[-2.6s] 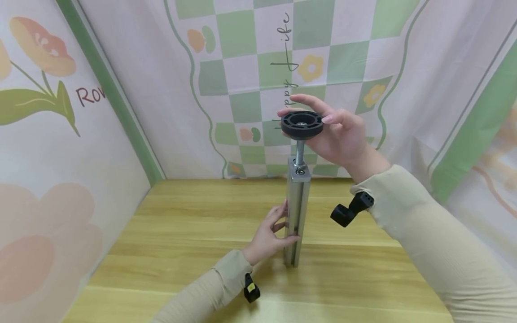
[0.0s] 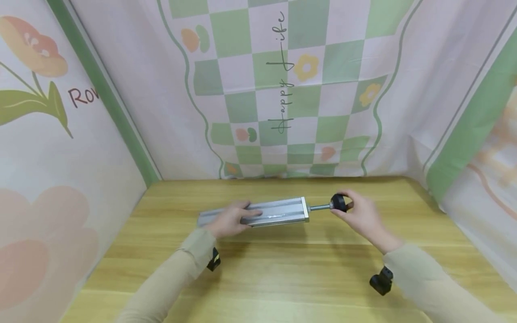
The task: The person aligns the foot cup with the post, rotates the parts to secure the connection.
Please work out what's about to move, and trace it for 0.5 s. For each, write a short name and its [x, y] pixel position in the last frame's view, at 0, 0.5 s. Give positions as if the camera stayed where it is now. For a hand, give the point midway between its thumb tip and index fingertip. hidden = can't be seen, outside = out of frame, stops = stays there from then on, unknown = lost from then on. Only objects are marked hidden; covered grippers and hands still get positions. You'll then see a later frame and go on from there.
black foot cup with threaded stem: [338, 205] [334, 216]

